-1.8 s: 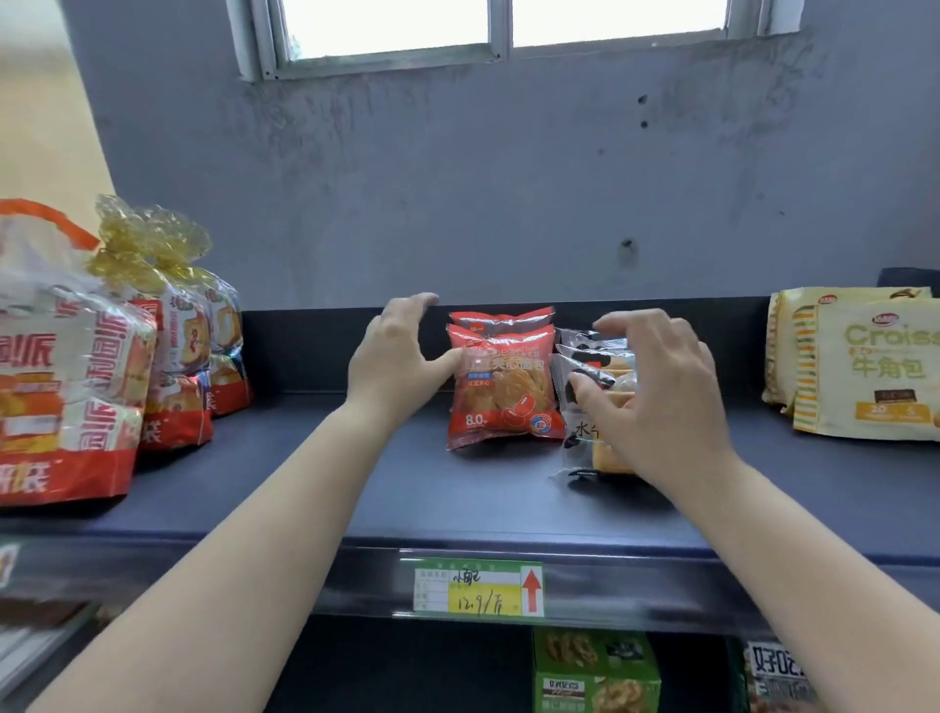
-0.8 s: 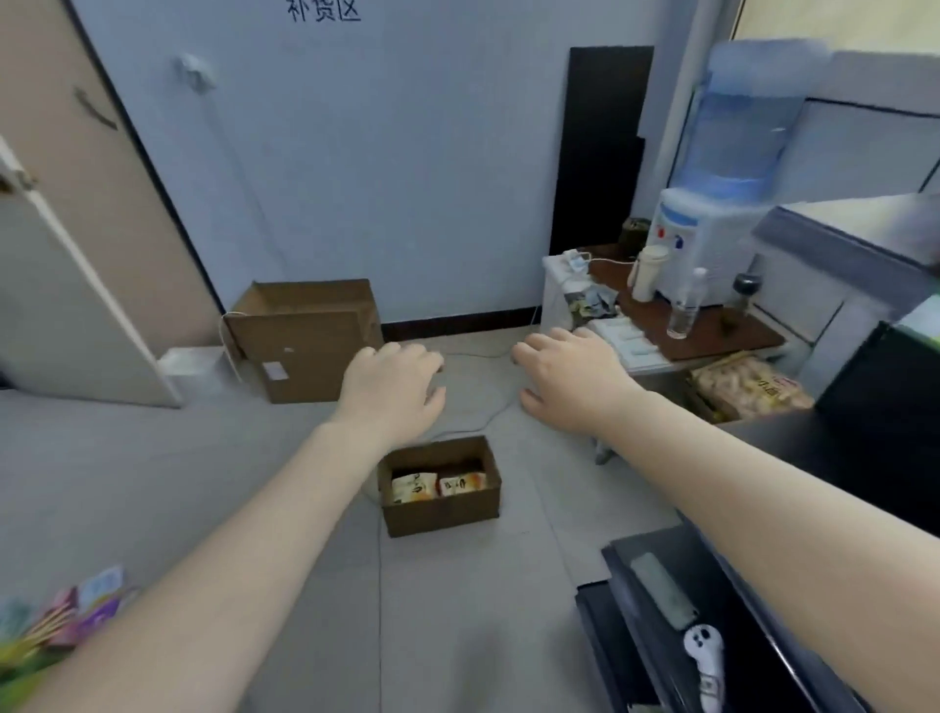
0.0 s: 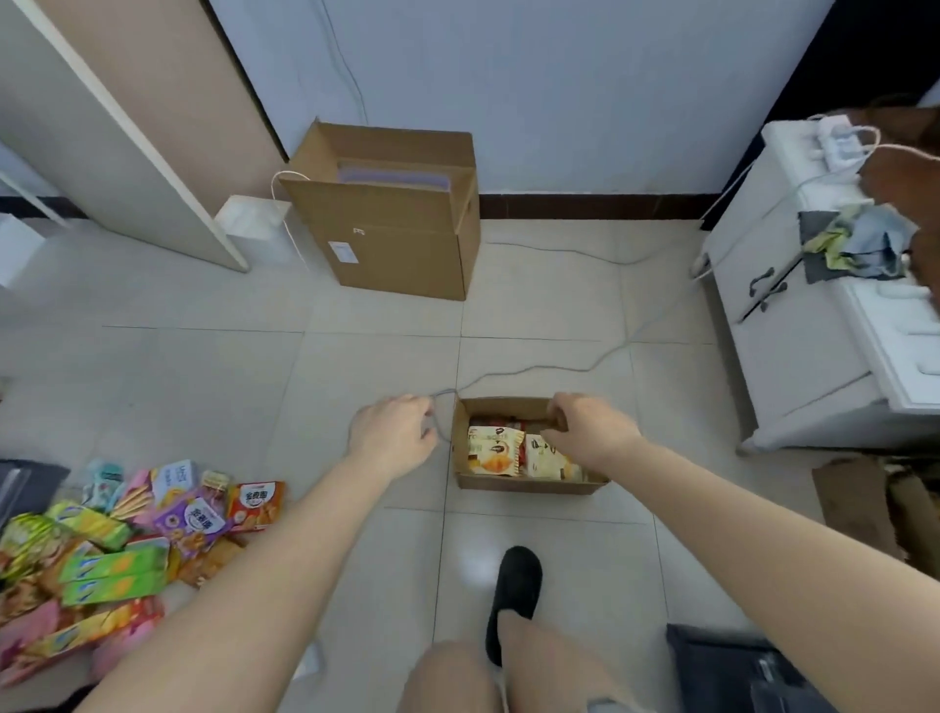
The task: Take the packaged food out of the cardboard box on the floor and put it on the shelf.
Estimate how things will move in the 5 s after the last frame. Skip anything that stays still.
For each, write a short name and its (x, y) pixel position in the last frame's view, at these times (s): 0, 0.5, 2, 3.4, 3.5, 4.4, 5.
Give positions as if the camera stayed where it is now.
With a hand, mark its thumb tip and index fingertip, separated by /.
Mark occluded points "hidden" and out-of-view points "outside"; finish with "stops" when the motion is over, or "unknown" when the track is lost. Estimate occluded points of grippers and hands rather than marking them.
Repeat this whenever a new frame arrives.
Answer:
yellow croissant bag: (495, 450) (495, 450) (608, 215) hidden hidden hidden hidden
left hand: (430, 417)/(431, 402) (461, 418)/(461, 416) (582, 212)/(562, 198) unknown
right hand: (546, 425)/(552, 411) (508, 419)/(523, 418) (637, 215)/(635, 229) unknown

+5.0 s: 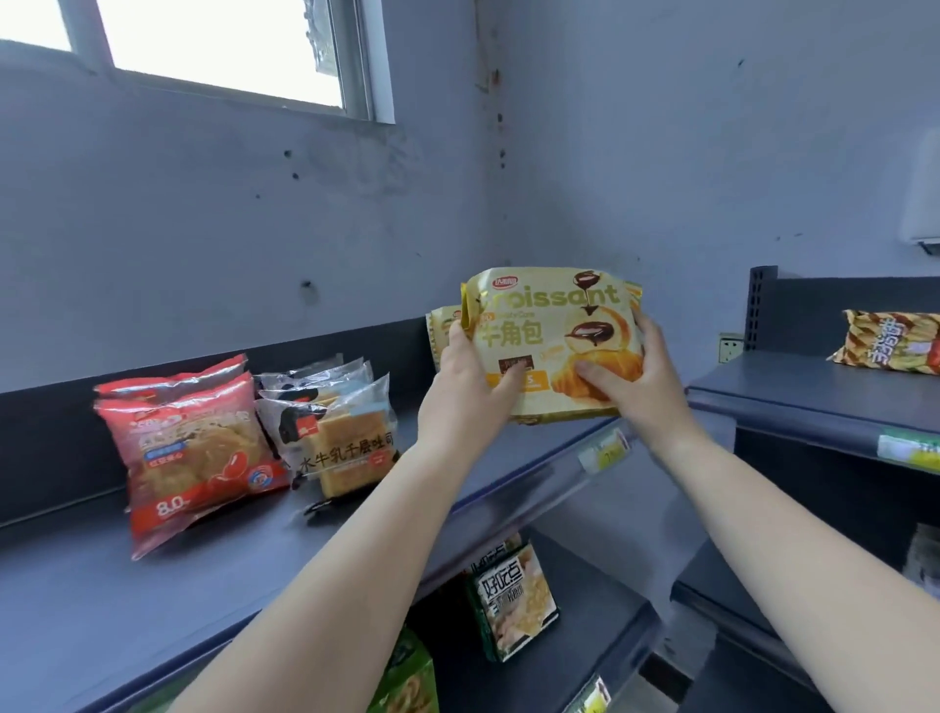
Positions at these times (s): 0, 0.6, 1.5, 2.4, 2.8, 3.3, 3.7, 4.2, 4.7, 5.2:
yellow croissant bag: (552, 343) (529, 350) (538, 352) hidden hidden hidden hidden hidden hidden hidden
left hand: (524, 354)/(472, 311) (506, 366)/(474, 336) (521, 370)/(460, 336) unknown
right hand: (571, 361)/(620, 306) (546, 358)/(557, 316) (554, 366)/(587, 314) unknown

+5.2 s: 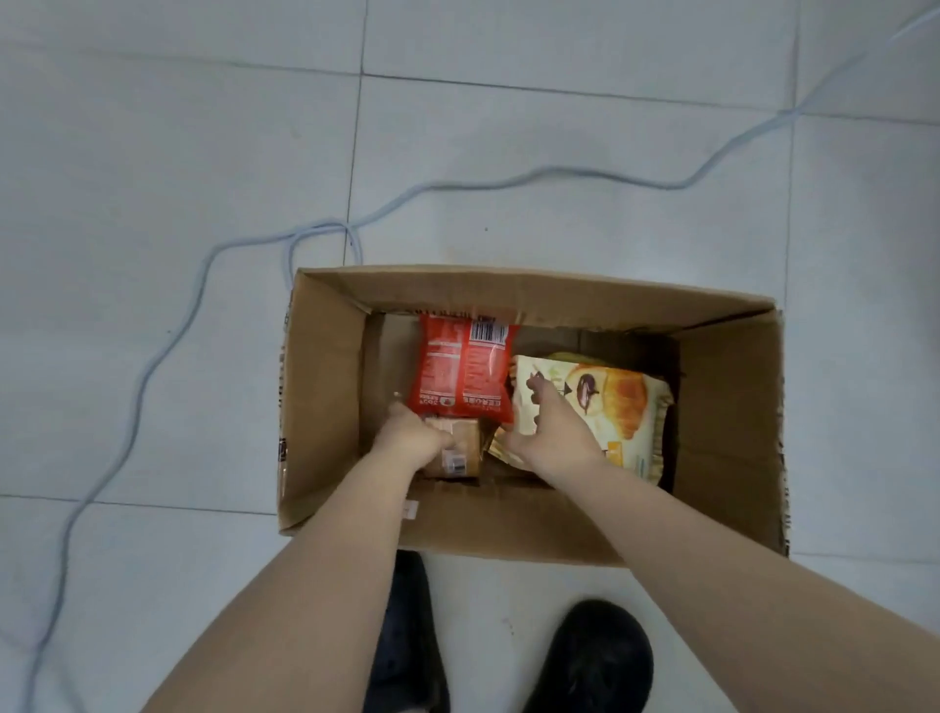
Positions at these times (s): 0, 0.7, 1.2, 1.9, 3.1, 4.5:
clear toast packet: (452, 447) (449, 462) (493, 415) (411, 424) hidden hidden
left hand: (457, 444)/(411, 411) (431, 439)/(430, 449) (487, 383)/(426, 333) (428, 394)/(393, 382) unknown
right hand: (497, 429)/(527, 377) (497, 497)/(469, 389) (494, 450)/(496, 419) (463, 371)/(475, 374) unknown

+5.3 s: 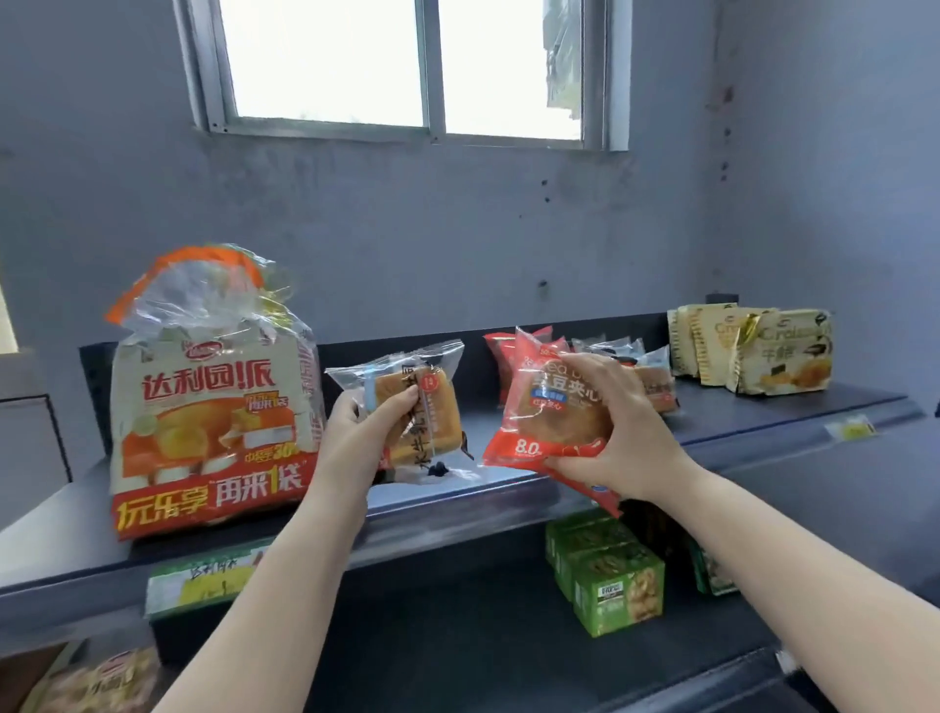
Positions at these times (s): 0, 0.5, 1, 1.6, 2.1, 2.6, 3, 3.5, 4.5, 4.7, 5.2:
red bread packet: (551, 419) (541, 393) (552, 398) (550, 387) stops
clear toast packet: (411, 413) (460, 394) (489, 394) (608, 385) (635, 402) (628, 404) (628, 404) hidden hidden hidden hidden
left hand: (416, 388)/(401, 389) (476, 365)/(458, 366) (526, 363)/(507, 358) (672, 359)/(628, 340) (668, 404)/(627, 378) (639, 383)/(611, 358) (446, 567)/(410, 560) unknown
right hand: (537, 466)/(556, 356) (549, 421)/(534, 360) (565, 389)/(566, 326) (634, 401)/(638, 349) (666, 401)/(675, 375) (689, 374)/(687, 344) (513, 560)/(487, 537) unknown

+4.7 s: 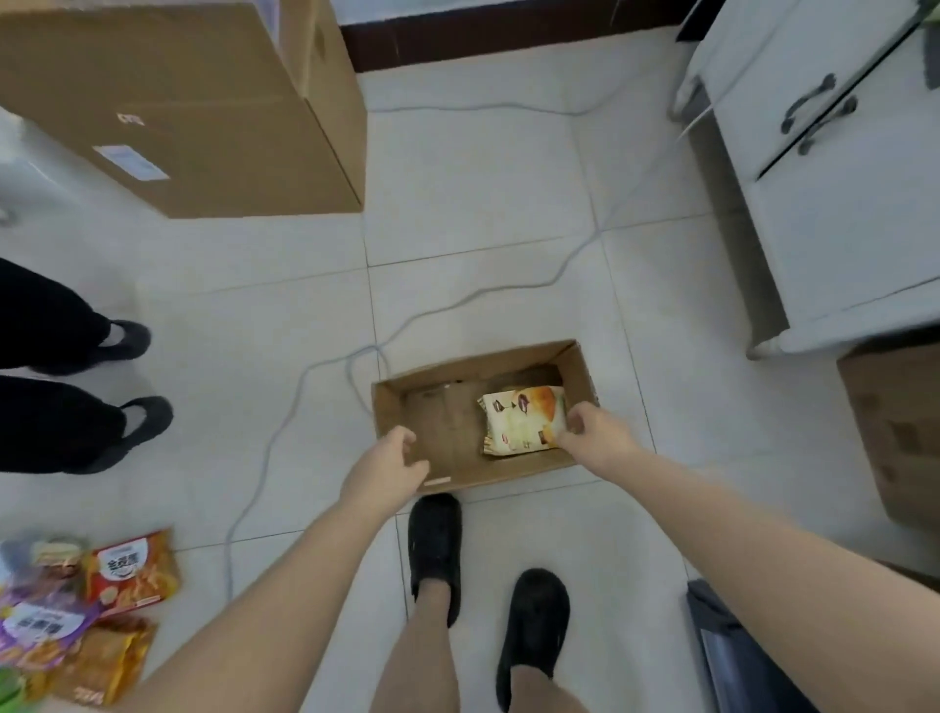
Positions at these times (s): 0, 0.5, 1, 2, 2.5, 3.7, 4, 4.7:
pair of yellow croissant bags: (523, 420) (520, 419) (481, 414) hidden hidden hidden hidden hidden
left hand: (426, 460)/(415, 438) (488, 425)/(465, 416) (479, 415)/(469, 421) unknown
right hand: (551, 434)/(567, 418) (517, 420)/(561, 393) (489, 424)/(516, 392) unknown

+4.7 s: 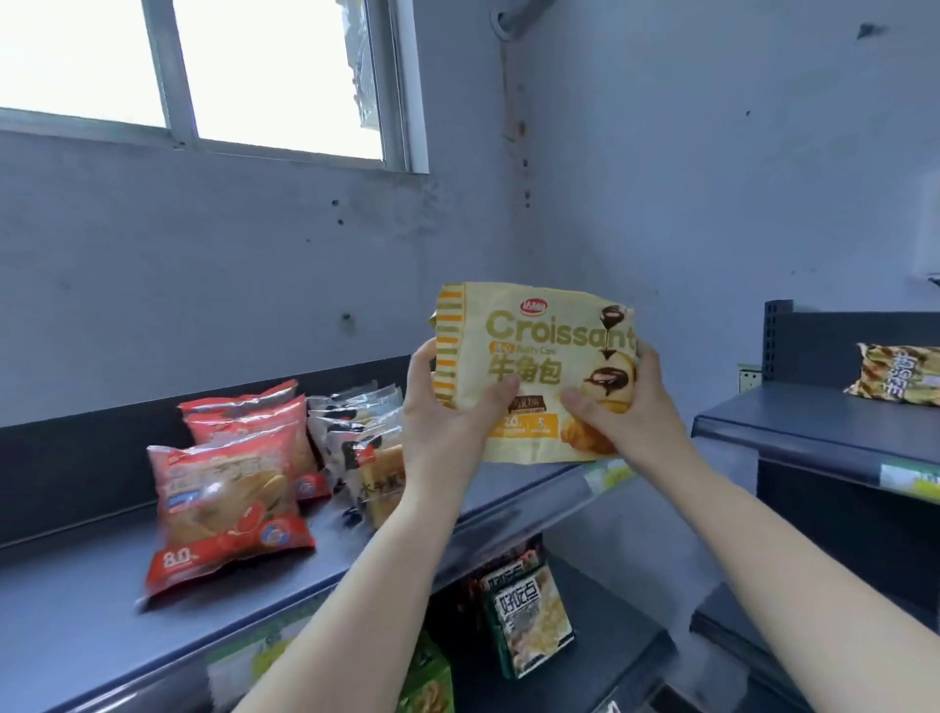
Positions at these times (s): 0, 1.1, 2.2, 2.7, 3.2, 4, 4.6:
pair of yellow croissant bags: (536, 373) (565, 397) stops
red bread packet: (228, 507) (228, 507) (228, 507) (228, 507) (228, 507) (228, 507) (232, 489)
clear toast packet: (382, 478) (382, 478) (382, 478) (382, 478) (397, 477) (413, 469) (412, 471)
left hand: (515, 381)/(466, 344) (581, 377)/(538, 378) (531, 342)/(500, 318) (363, 419)/(330, 401) (359, 426)/(325, 434) (350, 417)/(313, 402) (212, 514)/(127, 489)
right hand: (555, 391)/(615, 331) (597, 385)/(607, 349) (626, 315)/(618, 299) (472, 391)/(460, 357) (386, 435)/(399, 423) (404, 416)/(439, 365) (228, 555)/(223, 447)

